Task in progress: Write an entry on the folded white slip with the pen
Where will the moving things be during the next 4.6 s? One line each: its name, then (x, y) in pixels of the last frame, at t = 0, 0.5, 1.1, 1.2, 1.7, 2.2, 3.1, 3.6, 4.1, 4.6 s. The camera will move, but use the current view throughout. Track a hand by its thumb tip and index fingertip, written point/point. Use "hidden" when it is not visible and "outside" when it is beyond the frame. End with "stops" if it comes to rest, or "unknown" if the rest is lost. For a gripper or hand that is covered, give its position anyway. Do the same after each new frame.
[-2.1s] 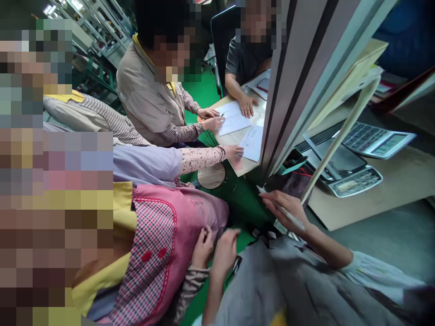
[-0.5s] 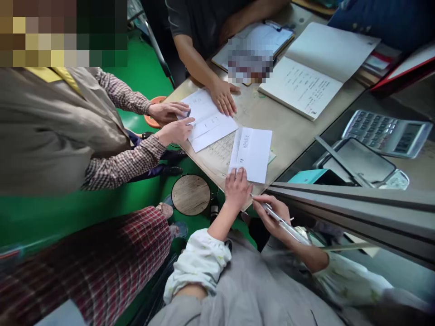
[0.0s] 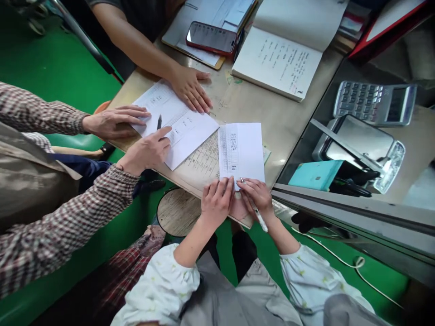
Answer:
folded white slip with printed table: (241, 154) (239, 151) (233, 147) (232, 146) (231, 144) (230, 142) stops
clear and silver pen: (254, 206) (258, 205) (272, 174) (271, 177) (268, 180) (268, 180) (264, 183) stops
left hand: (232, 190)/(232, 178) (229, 183)/(230, 171) (229, 182)/(233, 169) (229, 182)/(234, 168) (230, 182)/(233, 168) (229, 184)/(234, 167) (229, 184)/(236, 166) (229, 183)/(234, 168) stops
right hand: (242, 189)/(235, 184) (244, 190)/(240, 180) (247, 163)/(249, 168) (247, 165)/(251, 166) (244, 166)/(250, 166) (244, 167)/(249, 170) (242, 169)/(245, 171) stops

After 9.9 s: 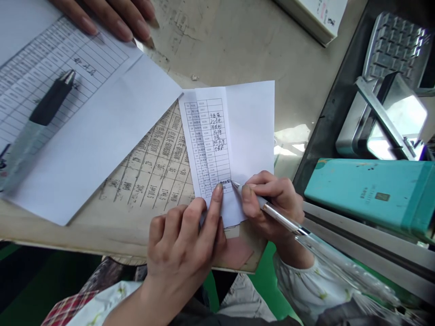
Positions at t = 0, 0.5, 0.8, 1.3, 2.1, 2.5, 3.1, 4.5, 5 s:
folded white slip with printed table: (228, 149) (228, 149) (228, 149) (228, 149) (234, 151) (233, 155) (235, 157) (208, 51) (212, 45)
clear and silver pen: (304, 237) (303, 236) (306, 236) (303, 237) (258, 253) (254, 253) (254, 261) hidden hidden
left hand: (213, 215)/(226, 186) (212, 214)/(225, 187) (212, 215)/(226, 188) (213, 215)/(222, 188) (216, 219)/(210, 196) (212, 219)/(213, 194) (204, 229)/(207, 198) unknown
right hand: (240, 192)/(252, 202) (241, 191)/(254, 202) (243, 191)/(255, 202) (241, 192)/(252, 204) (237, 227)/(224, 221) (238, 231)/(222, 222) (235, 232)/(223, 227) (189, 64)/(173, 57) (206, 84)/(191, 55)

